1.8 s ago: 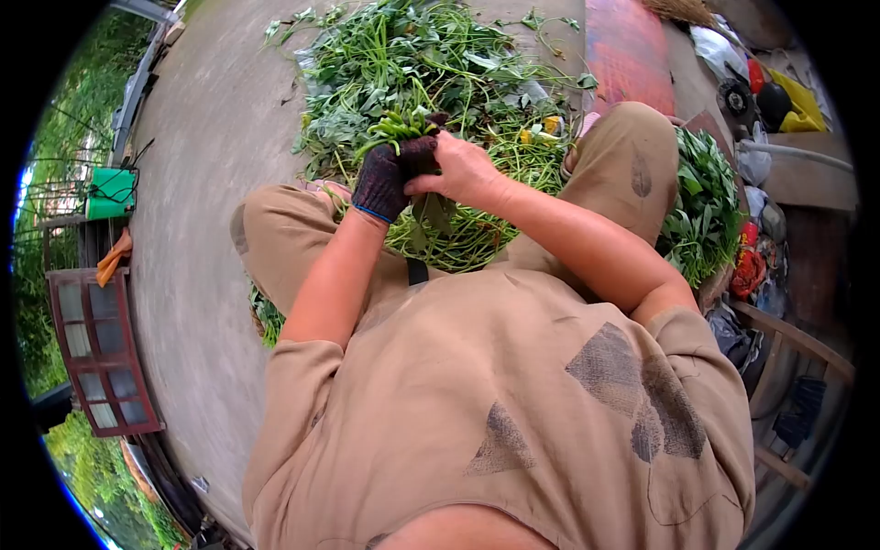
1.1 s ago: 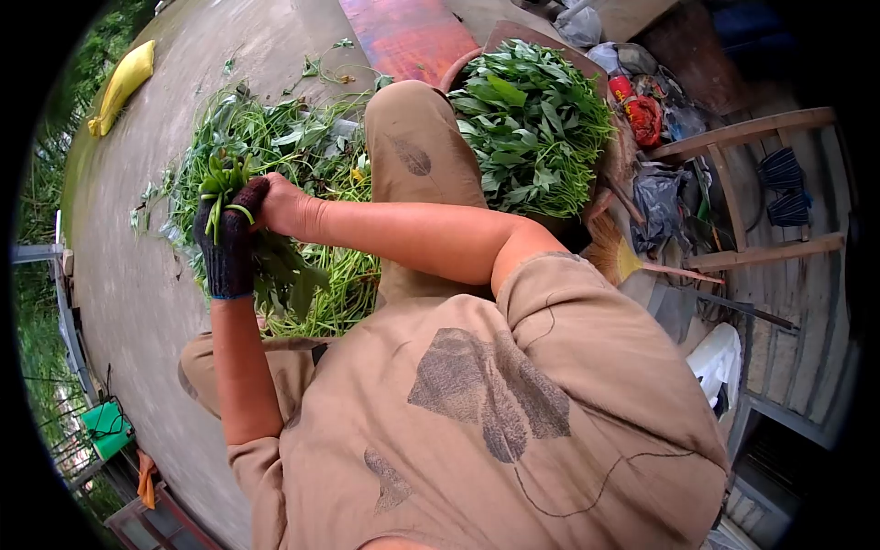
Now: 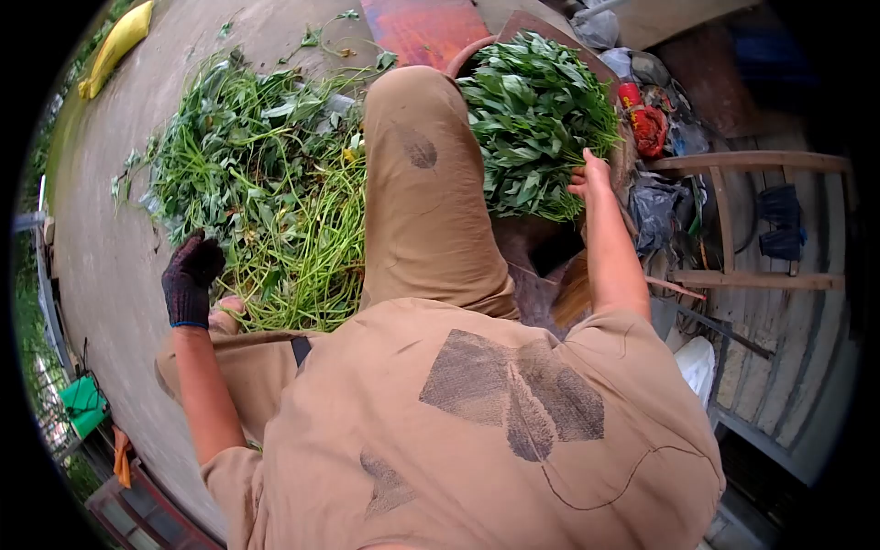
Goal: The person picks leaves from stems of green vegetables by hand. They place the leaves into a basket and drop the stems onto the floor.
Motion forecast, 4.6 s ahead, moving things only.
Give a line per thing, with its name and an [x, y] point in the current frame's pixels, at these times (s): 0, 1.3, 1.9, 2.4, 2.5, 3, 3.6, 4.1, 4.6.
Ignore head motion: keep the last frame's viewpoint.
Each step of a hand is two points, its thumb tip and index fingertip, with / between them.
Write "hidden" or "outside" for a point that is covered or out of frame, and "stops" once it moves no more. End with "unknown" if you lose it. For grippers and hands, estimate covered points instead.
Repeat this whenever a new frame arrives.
long leafy green vine: hidden hidden [180, 231] [274, 272] [259, 236] [251, 252] [164, 181] [187, 95] [200, 97]
left hand: [191, 243]/[199, 233] [141, 252]/[145, 242] [160, 244]/[177, 246] [243, 248]/[240, 246] [254, 250]/[250, 242] [301, 274]/[299, 254] [273, 277]/[274, 255] [260, 278]/[262, 280] [241, 278]/[243, 275]
right hand: [584, 147]/[578, 161] [251, 201]/[255, 168] [186, 222]/[188, 228] [273, 278]/[272, 277] [263, 227]/[264, 221] [274, 230]/[262, 229] [139, 61]/[138, 54] unknown

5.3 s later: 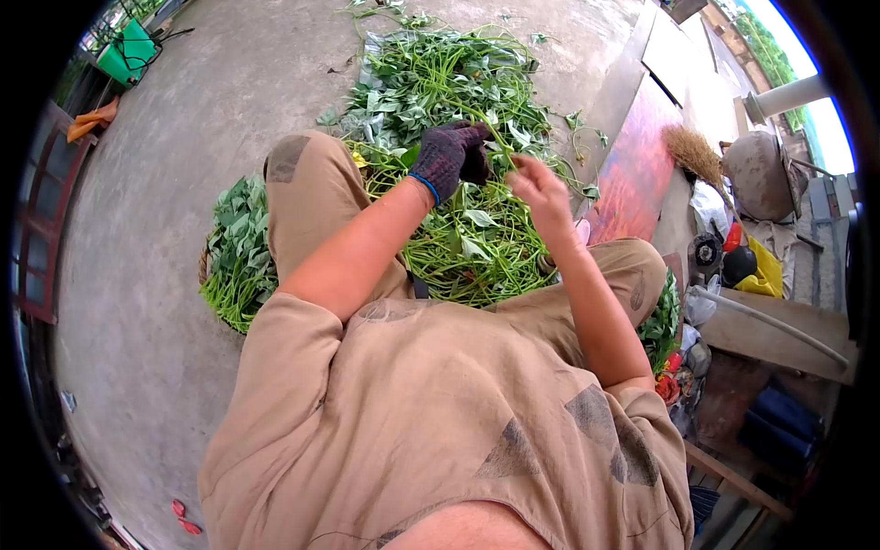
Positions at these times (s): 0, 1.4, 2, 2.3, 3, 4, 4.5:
long leafy green vine: [503, 151] [519, 164] [518, 189] [517, 173] [519, 167] [514, 170] [542, 154]
small bunch of green leaf stalks: hidden hidden hidden hidden [491, 172] [489, 192] [435, 166]
left hand: [485, 129]/[490, 135] [468, 152]/[460, 154] [504, 155]/[509, 163] [475, 144]/[469, 153] [497, 156]/[505, 161] [510, 184]/[507, 191] [448, 136]/[449, 137]
right hand: [512, 177]/[511, 163] [542, 187]/[537, 202] [517, 222]/[520, 217] [526, 205]/[530, 211] [534, 192]/[527, 210] [507, 227]/[511, 217] [548, 214]/[544, 217]

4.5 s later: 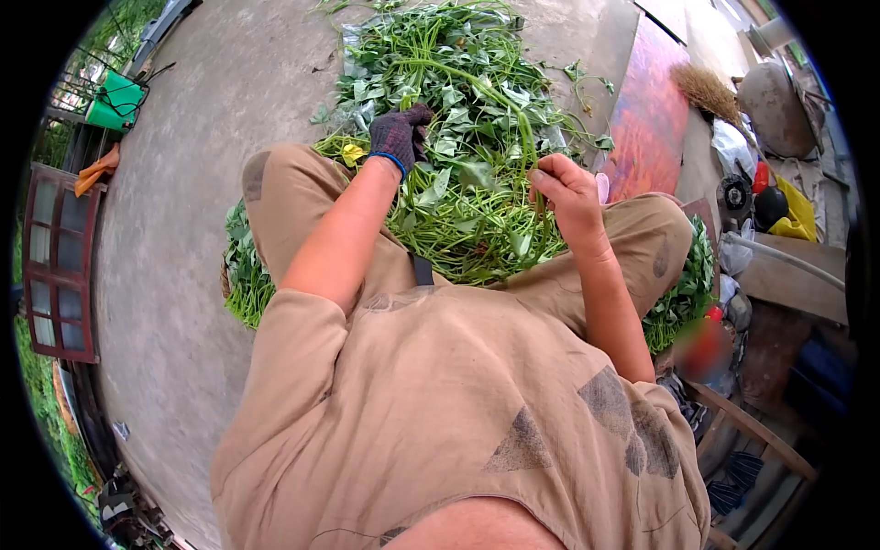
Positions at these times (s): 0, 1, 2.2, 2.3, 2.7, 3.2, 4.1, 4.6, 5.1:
long leafy green vine: [514, 110] [525, 135] [503, 189] [504, 177] [579, 111] hidden hidden hidden hidden
small bunch of green leaf stalks: [417, 144] [494, 186] [469, 211] [471, 202] [355, 132] [275, 148] [268, 157] [260, 161] [261, 162]
left hand: [424, 112]/[425, 112] [523, 183]/[516, 187] [505, 204]/[494, 216] [503, 193]/[491, 207] [351, 92]/[367, 100] [229, 108]/[243, 105] [218, 118]/[226, 119] [213, 123]/[225, 121] [230, 119]/[241, 118]
right hand: [533, 175]/[530, 179] [524, 170]/[517, 157] [509, 184]/[521, 185] [508, 175]/[520, 181] [592, 97]/[591, 104] unknown

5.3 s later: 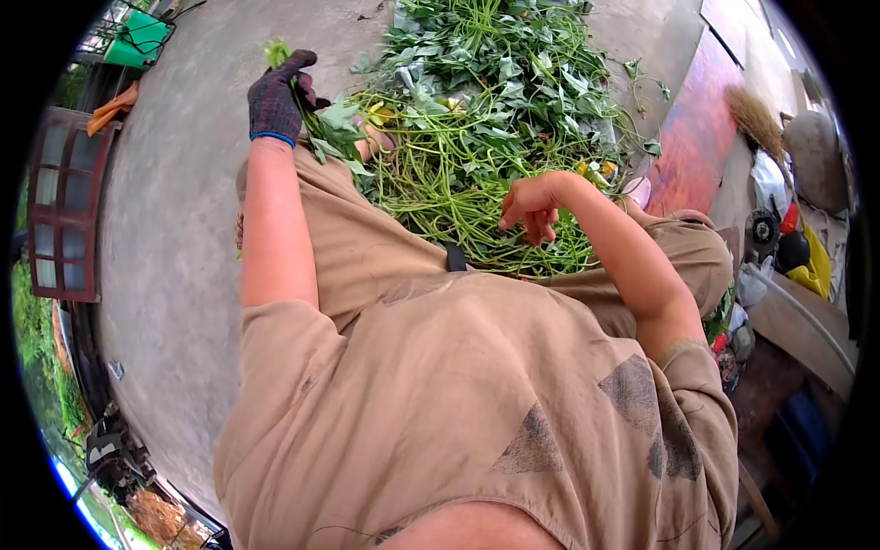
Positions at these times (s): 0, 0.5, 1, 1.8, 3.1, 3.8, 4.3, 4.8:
small bunch of green leaf stalks: [311, 110] [305, 108] [297, 105] [293, 96] [326, 96] [368, 136] [438, 152] [494, 193]
thin green vine stem: hidden hidden hidden hidden [522, 235] [534, 132] [524, 157] [560, 164]
left hand: [301, 56]/[311, 58] [284, 56]/[297, 55] [262, 54]/[275, 53] [271, 62]/[276, 43] [330, 44]/[338, 46] [408, 171]/[404, 161] [461, 105]/[462, 118] [520, 209]/[507, 202]
right hand: [504, 227]/[507, 223] [499, 176]/[501, 193] [500, 114]/[488, 132] [572, 105]/[567, 111] [520, 282]/[524, 277] [591, 163]/[581, 146] [573, 216]/[560, 189] [560, 171]/[577, 154]

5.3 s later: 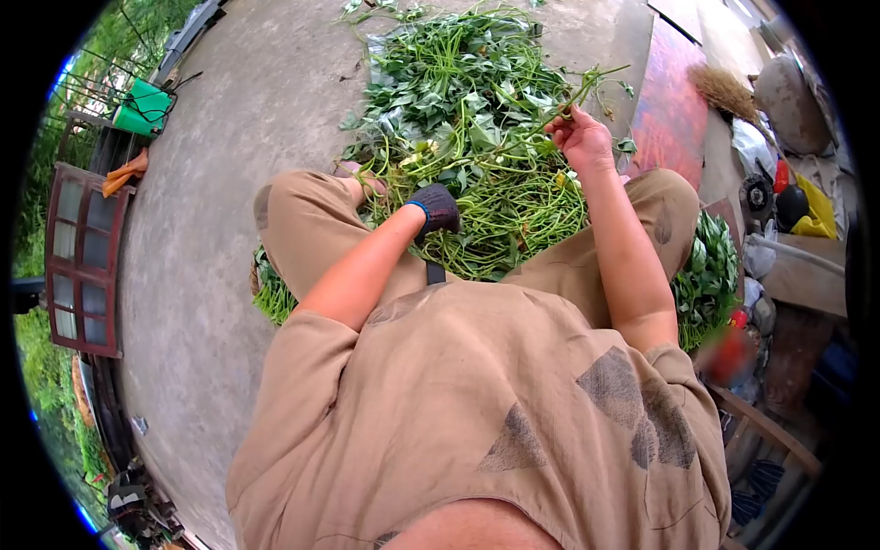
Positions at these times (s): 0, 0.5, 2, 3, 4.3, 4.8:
small bunch of green leaf stalks: [443, 220] [470, 222] [316, 40] [488, 188] [404, 128] [427, 102]
long branching leafy green vine: hidden [472, 151] [473, 8] [522, 150] [635, 41] [503, 114]
left hand: [435, 237]/[440, 228] [490, 228]/[480, 213] outside [515, 171]/[512, 181] [404, 88]/[404, 89] [449, 61]/[445, 61]
right hand: [573, 105]/[562, 109] [496, 167]/[505, 165] [594, 127]/[591, 131] [521, 151]/[522, 157] [727, 49]/[717, 31] [556, 112]/[551, 93]

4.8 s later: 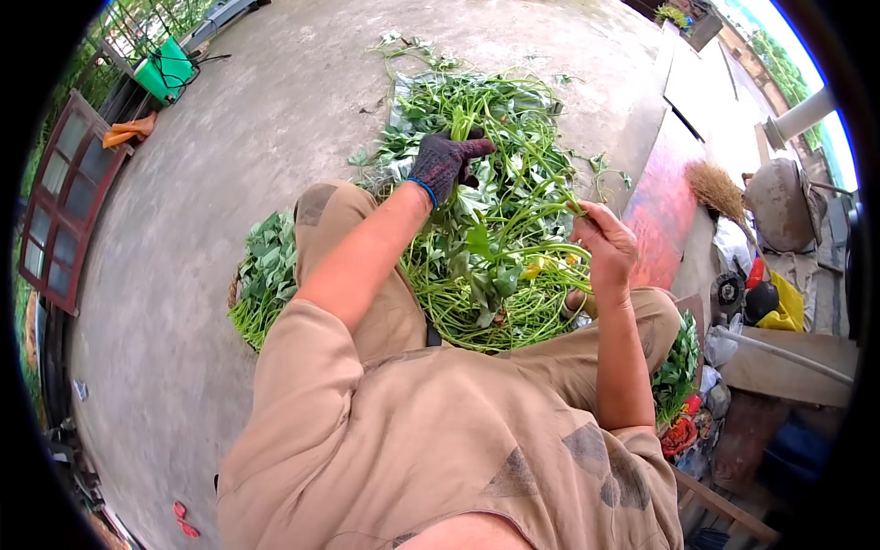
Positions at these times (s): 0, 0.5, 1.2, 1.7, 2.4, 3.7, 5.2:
small bunch of green leaf stalks: [459, 179] [466, 190] [466, 184] [501, 215] [444, 205] [469, 222] [470, 226]
long branching leafy green vine: [529, 213] [516, 200] [522, 196] [533, 206] [554, 198] [547, 201] [535, 209]
left hand: [491, 145]/[486, 142] [481, 152]/[488, 162] [483, 157]/[469, 169] [529, 216]/[532, 204] [465, 179]/[462, 185] [489, 220]/[485, 197] [490, 201]/[481, 206]
right hand: [576, 223]/[577, 204] [547, 242]/[547, 223] [539, 236]/[544, 238] [534, 244]/[530, 252] [578, 235]/[573, 248] [587, 250]/[591, 266] [535, 250]/[535, 256]

